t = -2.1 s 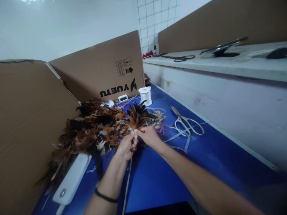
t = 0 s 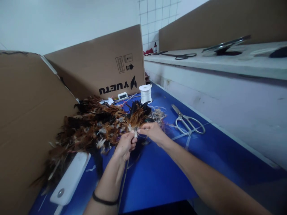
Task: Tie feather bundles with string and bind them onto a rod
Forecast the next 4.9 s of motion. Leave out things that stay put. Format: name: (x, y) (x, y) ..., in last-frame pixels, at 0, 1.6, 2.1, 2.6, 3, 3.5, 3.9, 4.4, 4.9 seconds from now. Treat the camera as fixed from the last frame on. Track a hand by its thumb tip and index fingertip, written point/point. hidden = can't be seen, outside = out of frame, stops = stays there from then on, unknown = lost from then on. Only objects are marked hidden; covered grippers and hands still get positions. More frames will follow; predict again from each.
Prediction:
rod with bound feathers: (136, 121) (134, 124) (140, 124) (146, 124) (142, 129) (145, 122) stops
small brown feather tuft: hidden hidden (113, 135) (112, 138) (132, 116) (141, 125) (142, 125) (140, 128) (139, 127)
right hand: (139, 130)/(141, 133) (141, 131)/(141, 133) (118, 136)/(117, 140) (118, 140)/(116, 141) (129, 124)/(130, 117) (145, 131)/(144, 129) (144, 133)/(144, 131) (144, 134)/(145, 130) (143, 133)/(145, 128)

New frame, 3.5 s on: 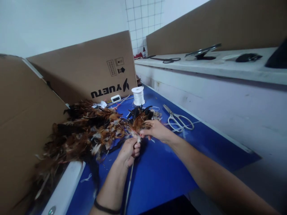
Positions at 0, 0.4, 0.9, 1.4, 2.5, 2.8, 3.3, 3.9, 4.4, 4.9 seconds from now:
left hand: (139, 134)/(141, 139) (139, 135)/(142, 140) (139, 135)/(140, 140) (139, 135)/(139, 140) (137, 135)/(137, 139) (135, 132)/(138, 139) (139, 135)/(138, 139) (133, 132)/(139, 139) (139, 134)/(138, 142) (138, 136)/(138, 141)
right hand: (140, 132)/(139, 130) (140, 134)/(139, 132) (139, 135)/(140, 131) (139, 134)/(140, 129) (139, 134)/(136, 137) (139, 135)/(135, 138) (140, 134)/(133, 134) (139, 135)/(133, 137) (139, 136)/(135, 139) (140, 137)/(133, 136)

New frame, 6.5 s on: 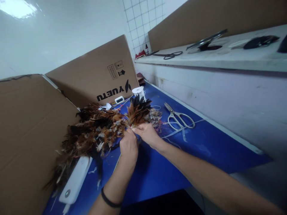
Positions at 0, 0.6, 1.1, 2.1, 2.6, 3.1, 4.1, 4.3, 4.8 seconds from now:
left hand: (130, 133)/(131, 135) (132, 130)/(133, 131) (132, 133)/(130, 125) (141, 124)/(140, 128) (134, 129)/(135, 134) (134, 130)/(134, 130) (136, 126)/(139, 132) (134, 126)/(136, 135) (135, 128)/(138, 138)
right hand: (133, 129)/(139, 134) (134, 127)/(137, 132) (135, 126)/(139, 132) (138, 123)/(139, 127) (136, 128)/(139, 133) (137, 128)/(140, 133) (137, 124)/(141, 131) (136, 127)/(142, 132) (138, 126)/(145, 132)

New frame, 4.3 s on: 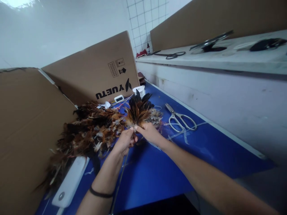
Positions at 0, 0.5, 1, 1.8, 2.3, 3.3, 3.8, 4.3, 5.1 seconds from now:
rod with bound feathers: (137, 116) (140, 117) (144, 114) (144, 110) (137, 117) (127, 126) hidden hidden (132, 123)
white binding string: hidden hidden hidden hidden hidden (138, 136) hidden hidden (155, 145)
small brown feather tuft: hidden hidden hidden hidden hidden hidden hidden (98, 133) (127, 131)
left hand: (135, 126)/(136, 136) (135, 128)/(138, 138) (136, 130)/(136, 128) (143, 123)/(143, 127) (136, 129)/(135, 136) (128, 134)/(128, 138) unknown
right hand: (136, 127)/(143, 133) (138, 127)/(146, 133) (137, 123)/(142, 132) (142, 119)/(145, 126) (135, 129)/(140, 134) (138, 135)/(140, 139) (106, 136)/(104, 137) (99, 131)/(101, 132) (130, 133)/(128, 136)

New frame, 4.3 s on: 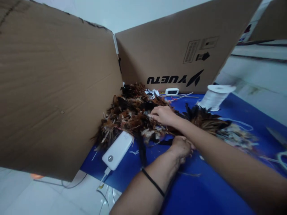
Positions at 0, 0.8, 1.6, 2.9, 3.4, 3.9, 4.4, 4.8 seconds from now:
rod with bound feathers: hidden (208, 127) (215, 126) hidden hidden hidden (202, 126) (209, 127)
small brown feather tuft: (150, 118) (196, 132) (199, 131) hidden hidden hidden hidden hidden
small brown and white feather tuft: hidden hidden hidden hidden (107, 121) (134, 114) (205, 134) (204, 135)
right hand: (153, 115)/(153, 117) (205, 139)/(197, 140) (207, 141)/(198, 142) (137, 124)/(133, 125) (109, 126)/(108, 125) (135, 114)/(140, 117) (212, 136)/(203, 131) (211, 146)/(205, 144)

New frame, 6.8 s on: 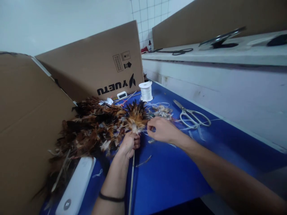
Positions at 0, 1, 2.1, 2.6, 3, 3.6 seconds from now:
rod with bound feathers: (135, 121) (138, 118) (146, 110) (145, 109) (145, 108) (141, 115)
left hand: (139, 132)/(137, 134) (137, 132)/(140, 136) (143, 132)/(144, 129) (144, 124)/(143, 126) (147, 123)/(144, 127) (140, 127)/(139, 133)
right hand: (149, 129)/(149, 129) (140, 130)/(143, 134) (142, 121)/(146, 130) (143, 120)/(145, 129) (144, 120)/(144, 129) (141, 127)/(143, 131)

